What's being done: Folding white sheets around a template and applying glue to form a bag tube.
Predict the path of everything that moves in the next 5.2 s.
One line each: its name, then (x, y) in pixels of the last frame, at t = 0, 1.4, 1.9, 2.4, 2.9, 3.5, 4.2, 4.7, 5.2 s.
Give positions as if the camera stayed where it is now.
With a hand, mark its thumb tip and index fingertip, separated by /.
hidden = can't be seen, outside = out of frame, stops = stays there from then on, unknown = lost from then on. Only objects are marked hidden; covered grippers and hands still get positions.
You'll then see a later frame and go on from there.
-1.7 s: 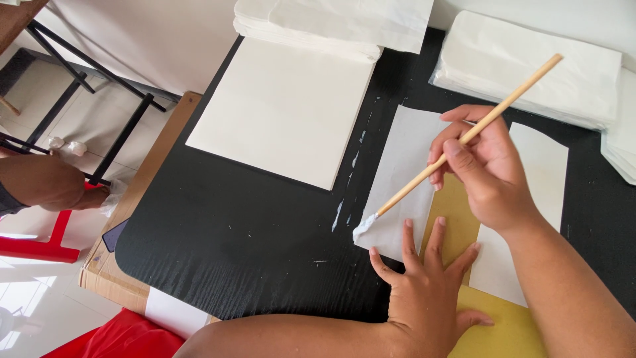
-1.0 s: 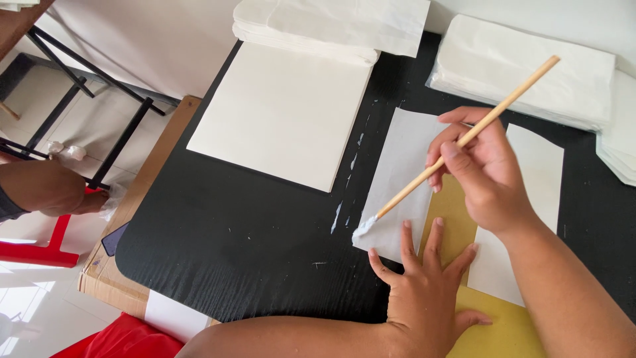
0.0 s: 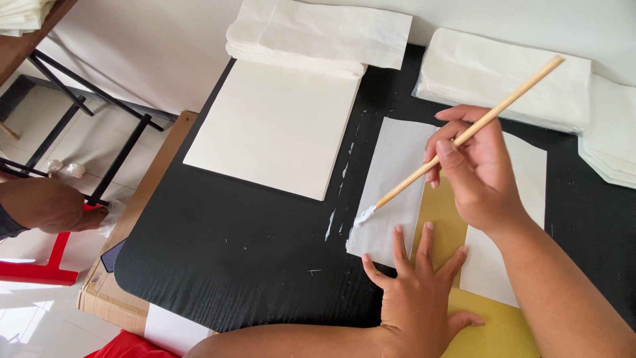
long wooden glue brush: (458, 141) (482, 132) (471, 136) (476, 130) (481, 130) (468, 123) (478, 128) (468, 111) (466, 79)
right hand: (442, 144)/(442, 122) (463, 133)/(469, 115) (453, 138)/(454, 120) (449, 135)/(456, 117) (454, 135)/(462, 115) (449, 118)/(467, 115) (454, 137)/(457, 115) (443, 117)/(448, 98) (440, 81)/(449, 66)

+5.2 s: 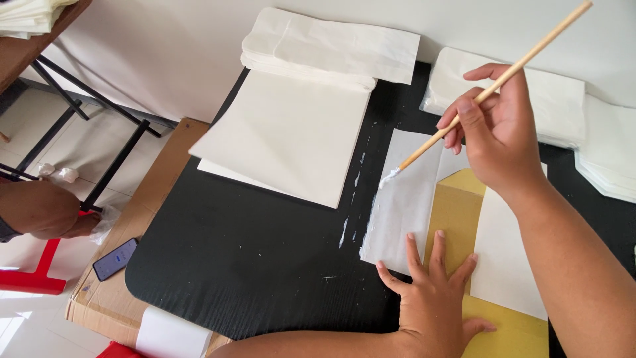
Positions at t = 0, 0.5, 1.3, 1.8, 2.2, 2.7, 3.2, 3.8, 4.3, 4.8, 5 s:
long wooden glue brush: (485, 94) (443, 91) (486, 99) (474, 102) (464, 87) (460, 84) (465, 90) (474, 97) (483, 89) (482, 83) (476, 83)
right hand: (462, 96)/(468, 82) (425, 85)/(439, 86) (479, 95)/(474, 80) (465, 94)/(464, 84) (447, 82)/(457, 85) (439, 80)/(457, 85) (434, 109)/(432, 90) (444, 111)/(450, 94) (454, 97)/(460, 82) (466, 87)/(469, 69) (459, 81)/(461, 69)

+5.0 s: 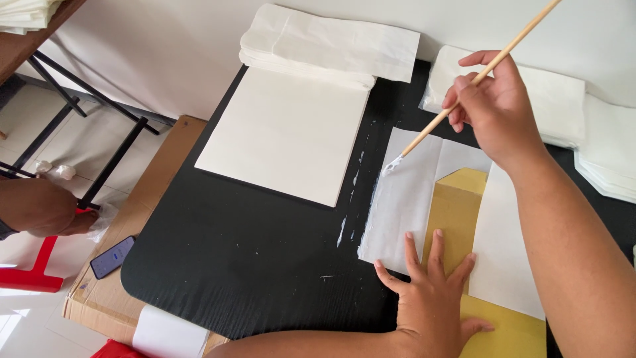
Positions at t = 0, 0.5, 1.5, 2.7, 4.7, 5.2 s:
long wooden glue brush: (476, 81) (465, 84) (465, 84) (425, 144) hidden outside
left hand: (496, 326)/(474, 254) (494, 325)/(472, 255) (494, 325)/(473, 254) (494, 325)/(473, 256) (503, 321)/(473, 250) (474, 309)/(452, 239)
right hand: (459, 79)/(461, 67) (449, 89)/(450, 70) (452, 93)/(454, 75) (414, 157)/(412, 136) unknown

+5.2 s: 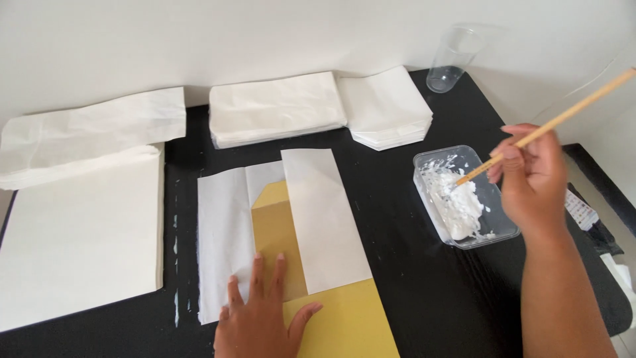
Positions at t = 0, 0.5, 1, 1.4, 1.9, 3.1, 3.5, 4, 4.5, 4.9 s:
long wooden glue brush: (544, 129) (560, 145) (551, 140) (568, 148) (563, 144) (152, 128) (144, 134) (144, 130) (152, 144) (165, 119)
left hand: (319, 306)/(278, 256) (317, 301)/(278, 254) (316, 302)/(277, 256) (315, 301)/(277, 256) (314, 297)/(274, 253) (317, 285)/(281, 241) (314, 280)/(276, 239) stops
right hand: (513, 141)/(518, 130) (541, 142)/(538, 129) (535, 142)/(532, 133) (556, 140)/(554, 134) (570, 134)/(570, 128) (135, 142)/(155, 145) (131, 147)/(145, 149) (128, 142)/(145, 145) (140, 155)/(155, 157) (149, 126)/(164, 128)

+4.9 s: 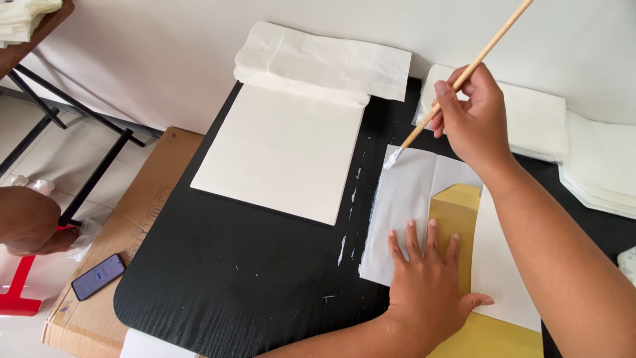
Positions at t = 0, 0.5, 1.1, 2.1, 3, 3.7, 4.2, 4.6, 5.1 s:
long wooden glue brush: (460, 81) (463, 80) (460, 77) (485, 78) (487, 79) (588, 78) outside outside outside
left hand: (492, 297)/(453, 235) (491, 297)/(453, 235) (491, 297)/(453, 235) (492, 296)/(458, 231) (491, 297)/(458, 231) (491, 293)/(458, 228) (500, 287)/(463, 227) (508, 289)/(475, 237) (501, 289)/(471, 250)
right hand: (438, 80)/(448, 88) (438, 85)/(448, 94) (435, 84)/(444, 92) (460, 87)/(463, 85) (463, 85)/(465, 84) (572, 72)/(584, 70) outside outside (585, 254)/(595, 224)

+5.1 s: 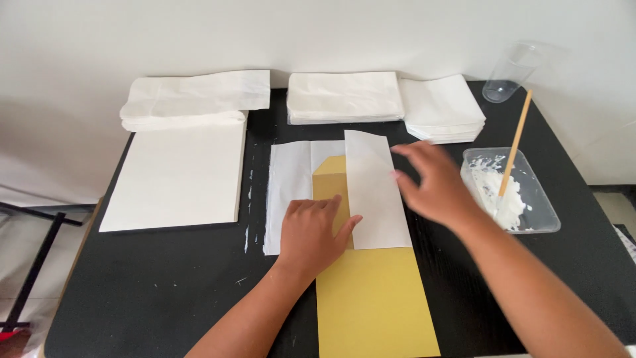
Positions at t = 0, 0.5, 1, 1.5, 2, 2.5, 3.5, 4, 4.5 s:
creased white paper sheet: (312, 195) (311, 195) (312, 199) (311, 203) (311, 203) (312, 203) (343, 200) (354, 195) (355, 195)
left hand: (355, 219)/(336, 201) (351, 229)/(336, 214) (345, 280)/(313, 252) (347, 275)/(311, 246) (345, 265)/(298, 239) (348, 267)/(303, 238) (355, 264)/(323, 232) (362, 281)/(335, 256) (358, 296)/(349, 236)
right hand: (399, 173)/(395, 150) (345, 174)/(337, 155) (343, 176)/(337, 152) (345, 176)/(338, 153) (346, 176)/(338, 154) (345, 176)/(338, 154) (346, 176)/(340, 153) (360, 170)/(351, 141) (373, 171)/(362, 139)

